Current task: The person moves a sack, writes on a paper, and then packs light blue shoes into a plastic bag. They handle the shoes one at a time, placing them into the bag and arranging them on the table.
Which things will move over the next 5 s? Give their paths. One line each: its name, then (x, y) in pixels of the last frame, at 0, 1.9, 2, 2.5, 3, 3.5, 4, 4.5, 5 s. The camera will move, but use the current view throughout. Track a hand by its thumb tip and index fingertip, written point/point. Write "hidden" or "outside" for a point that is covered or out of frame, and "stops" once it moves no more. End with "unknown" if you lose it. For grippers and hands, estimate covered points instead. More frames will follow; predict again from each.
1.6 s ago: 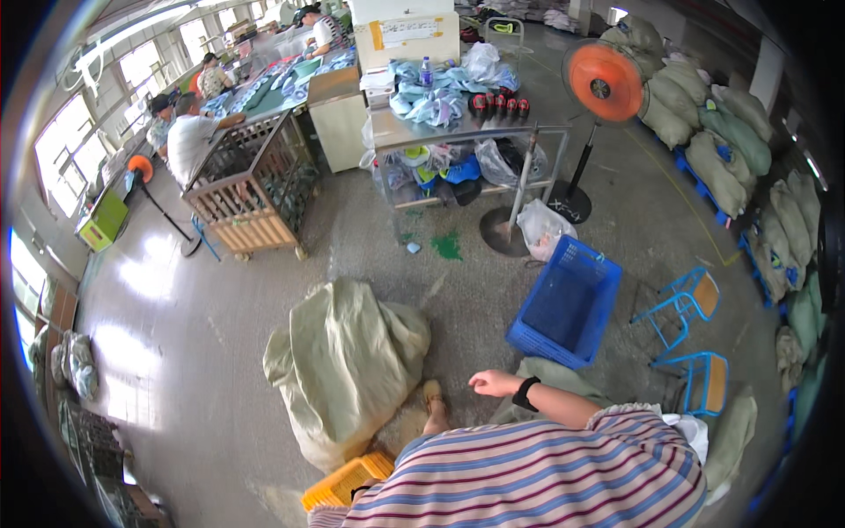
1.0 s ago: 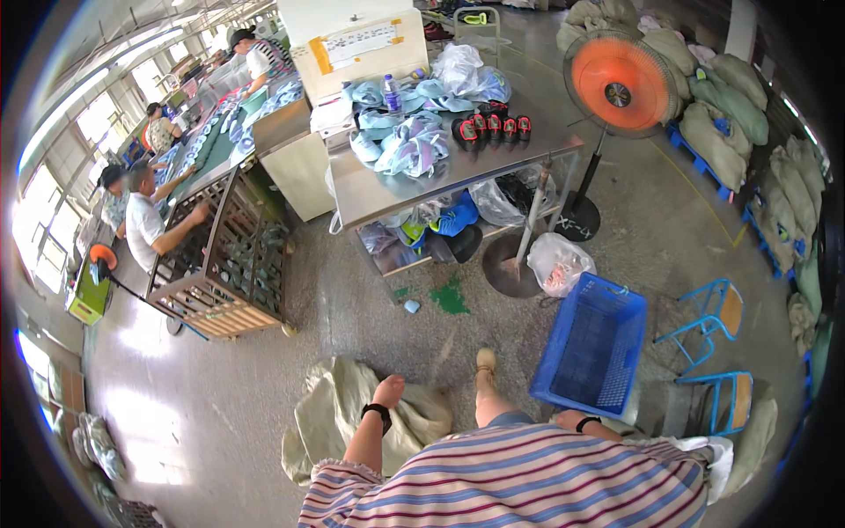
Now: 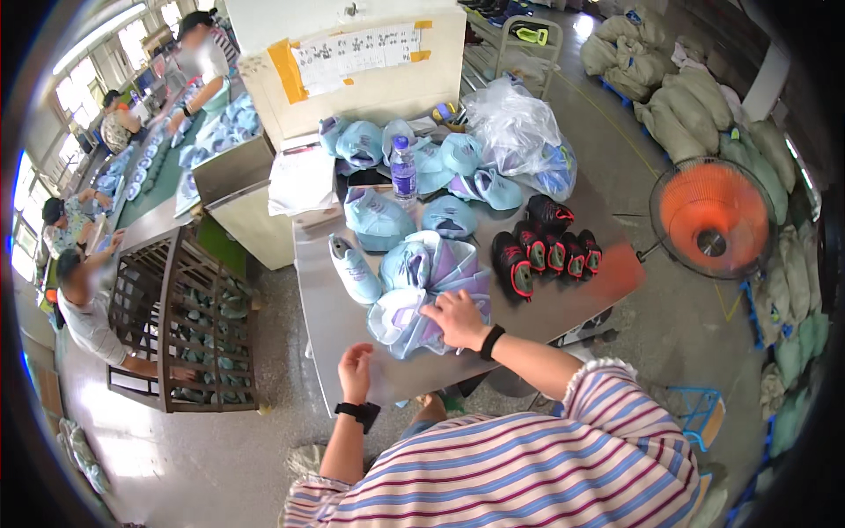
bunch of light blue and purple shoe uppers: (429, 293) (583, 231) (597, 238) stops
light blue shoe upper: hidden (404, 239) (383, 254) (416, 311) (415, 315) (416, 305) (410, 304) (404, 304) (397, 303)
light blue shoe upper: (429, 165) (429, 165) (429, 165) (429, 165) (429, 165) (477, 109) (439, 299) (402, 305) (431, 324)
light blue shoe upper: (461, 153) (461, 153) (461, 153) (461, 153) (461, 153) (479, 95) (440, 280) (405, 289) (441, 305)
light blue shoe upper: hidden hidden hidden hidden hidden hidden (425, 238) (459, 223) (459, 223)
left hand: (368, 354)/(370, 345) (367, 260)/(385, 247) (375, 283)/(376, 264) (429, 345)/(432, 331) (432, 356)/(431, 324) (437, 336)/(417, 306) (404, 295)/(411, 278) (383, 321)/(370, 302) (426, 354)/(415, 329)
right hand: (445, 326)/(428, 309) (523, 226)/(510, 212) (538, 167)/(527, 154) (502, 172)/(494, 151) (441, 192)/(423, 165) (491, 133)/(490, 120) (467, 279)/(450, 284) (470, 302)/(459, 274) (471, 321)/(441, 298)

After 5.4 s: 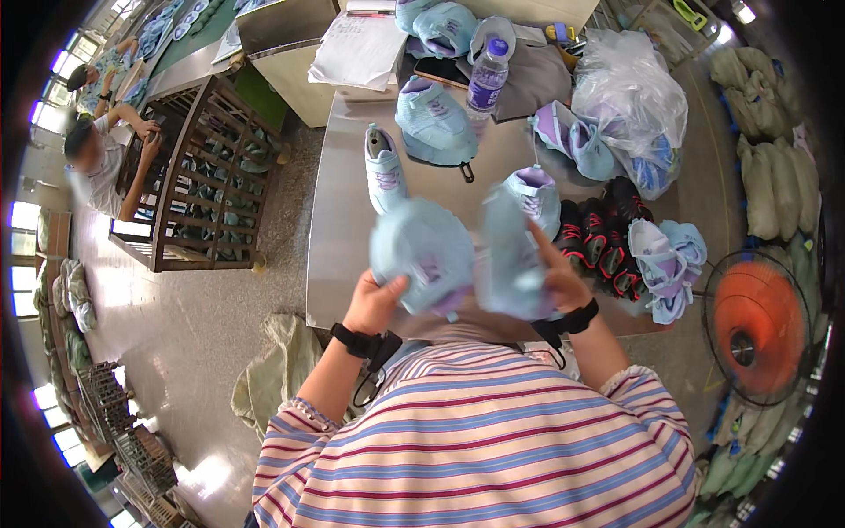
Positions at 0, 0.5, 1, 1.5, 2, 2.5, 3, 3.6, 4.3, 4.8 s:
light blue shoe upper: (420, 256) (448, 237) stops
light blue shoe upper: (512, 257) (513, 250) (469, 261) (480, 252) (499, 259) stops
light blue shoe upper: (533, 197) (533, 197) (530, 194) (571, 192) (570, 227) (577, 228) (416, 219) (370, 261) stops
light blue shoe upper: (553, 128) (553, 128) (553, 128) (553, 128) (553, 128) (553, 128) (553, 128) (558, 122) (515, 189) (532, 202)
light blue shoe upper: (589, 152) (589, 152) (589, 152) (589, 152) (589, 152) (589, 152) (589, 152) (592, 157) (499, 205) (393, 227)
left hand: (411, 285)/(419, 273) (396, 259)/(394, 242) (455, 280)/(444, 241) (465, 268)/(454, 236) (501, 271)/(494, 228) (526, 298)/(531, 247) (399, 240)/(403, 211) (336, 258)/(324, 243) (466, 221)/(466, 190) (339, 217)/(351, 201)
right hand: (534, 276)/(515, 216) (522, 251)/(511, 238) (517, 233)/(518, 212) (578, 190)/(596, 182) (580, 254)/(590, 221) (585, 243)/(566, 222) (564, 215)/(570, 182) (567, 142)/(573, 134) (529, 245)/(546, 199) (536, 262)/(529, 255)

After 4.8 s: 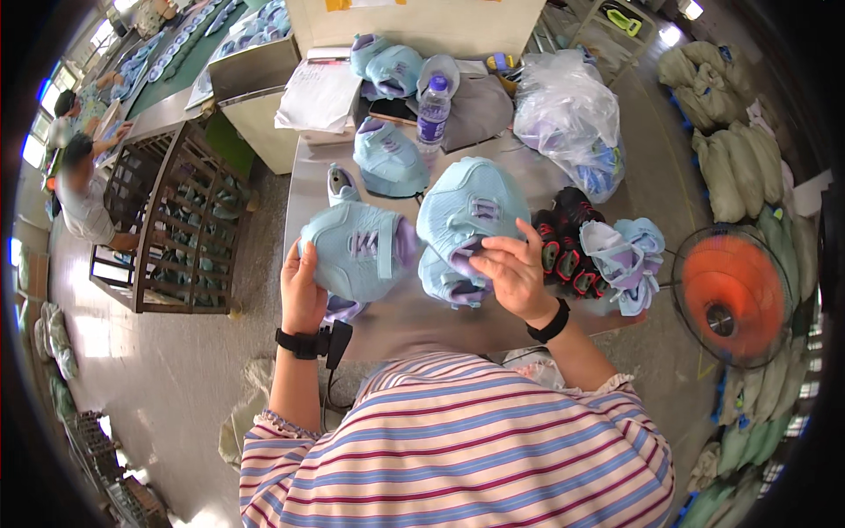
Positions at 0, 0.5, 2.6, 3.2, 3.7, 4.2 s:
light blue shoe upper: (473, 211) (473, 211) (515, 253) stops
light blue shoe upper: (357, 251) (286, 255) (475, 249) stops
left hand: (309, 243)/(319, 230) (241, 251)/(247, 236) (461, 306)/(490, 274) (301, 92)/(293, 82) (400, 81)/(348, 79) (392, 79)/(349, 74)
right hand: (486, 266)/(477, 259) (495, 258)/(494, 243) (515, 214)/(516, 195) (566, 132)/(562, 127) (508, 118)/(508, 103) (433, 76)/(443, 74)

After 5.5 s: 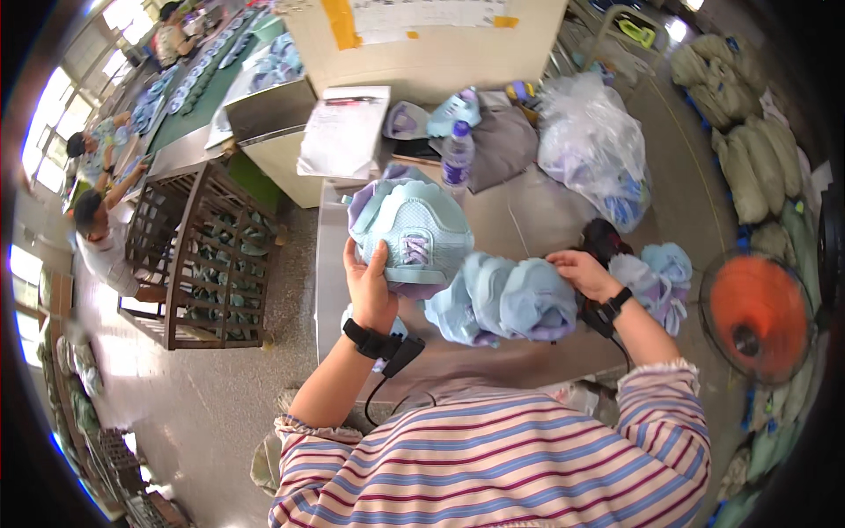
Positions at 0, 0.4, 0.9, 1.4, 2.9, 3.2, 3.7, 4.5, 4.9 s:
stack of light blue shoe uppers: (409, 235) (453, 272) (502, 277) (509, 328) (513, 288) (487, 263) (467, 268) (465, 298) (466, 301)
light blue shoe upper: hidden hidden hidden hidden (517, 367) (526, 370) (576, 306) (579, 298) (579, 298)
left hand: (383, 244)/(360, 230) (415, 274)/(393, 250) (460, 291)/(445, 255) (465, 315)/(468, 264) (468, 284)/(486, 295) (441, 276)/(462, 279) (419, 285)/(438, 276) (431, 312)/(428, 304) (420, 258)/(416, 236)
right hand: (560, 268)/(548, 256) (554, 269)/(548, 258) (509, 329)/(533, 269) (545, 336)/(535, 297) (559, 382)/(555, 364) (551, 381)/(546, 373) (595, 308)/(583, 302) (608, 280)/(605, 274) (595, 282)/(594, 272)

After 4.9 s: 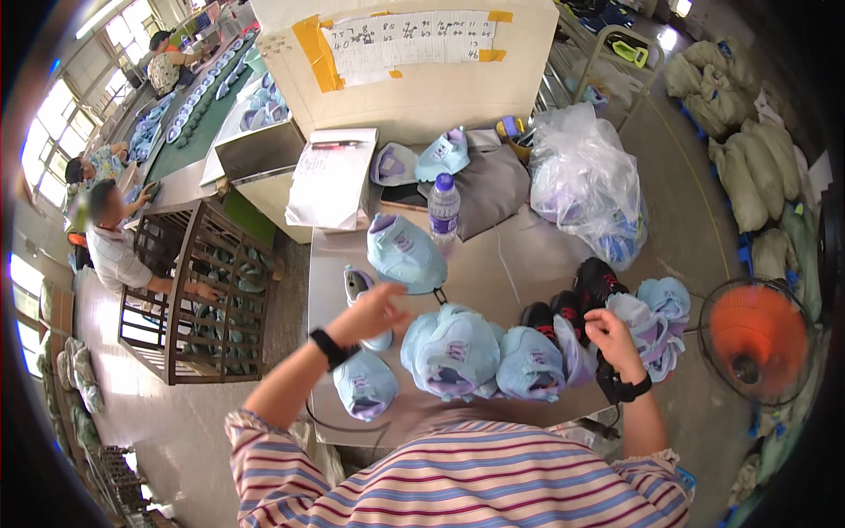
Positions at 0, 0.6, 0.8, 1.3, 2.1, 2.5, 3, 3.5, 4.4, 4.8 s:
light blue shoe upper: (442, 154) (442, 154) (443, 154) (415, 104) (563, 334) (536, 375) (556, 380) (494, 459) (490, 406) (495, 406)
light blue shoe upper: (395, 164) (395, 164) (391, 161) (393, 142) (451, 360) (430, 359) (340, 357) (372, 390) (359, 381) (357, 386)
left hand: (407, 314)/(404, 290) (405, 179)/(410, 169) (416, 180)/(436, 167) (383, 123)/(389, 104) (437, 321)/(447, 273) (396, 325)/(401, 302) (302, 353)/(299, 342) (341, 379)/(339, 367) (358, 417)/(369, 405) (397, 478)/(406, 475)
right hand: (587, 331)/(588, 320) (570, 393)/(579, 378) (558, 393)/(566, 379) (579, 383)/(583, 372) (558, 350)/(579, 319) (548, 378)/(571, 348) (577, 398)/(588, 372) (523, 474)/(534, 473) (483, 433)/(506, 416) (449, 507)/(447, 499)

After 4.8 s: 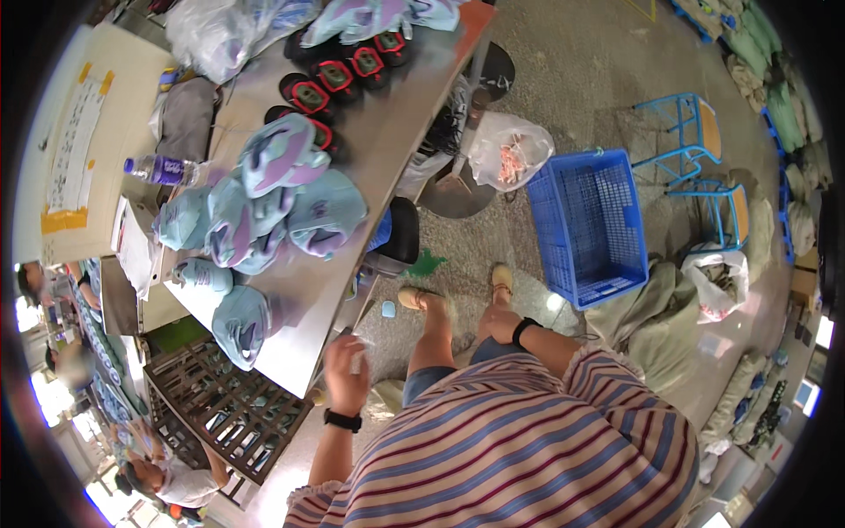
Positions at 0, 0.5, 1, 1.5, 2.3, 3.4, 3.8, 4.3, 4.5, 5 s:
light blue shoe upper: hidden hidden (421, 184) (421, 184) hidden (526, 250) (371, 302) (373, 307) (384, 224) (308, 86)
left hand: (364, 360)/(364, 351) (431, 330)/(429, 323) (434, 330)/(433, 323) (433, 245)/(431, 238) (407, 193)/(397, 188) (501, 263)/(494, 266) (391, 340)/(389, 278) (366, 322)/(357, 294) (328, 288)/(311, 266) (285, 202)/(258, 195)
right hand: (495, 327)/(487, 321) (732, 330)/(711, 347) (686, 332)/(677, 350) (664, 297)/(659, 303) (548, 342)/(547, 339) (536, 267)/(537, 250) (486, 233)/(443, 199) (418, 261)/(413, 245) (428, 200)/(417, 176) (330, 80)/(316, 83)

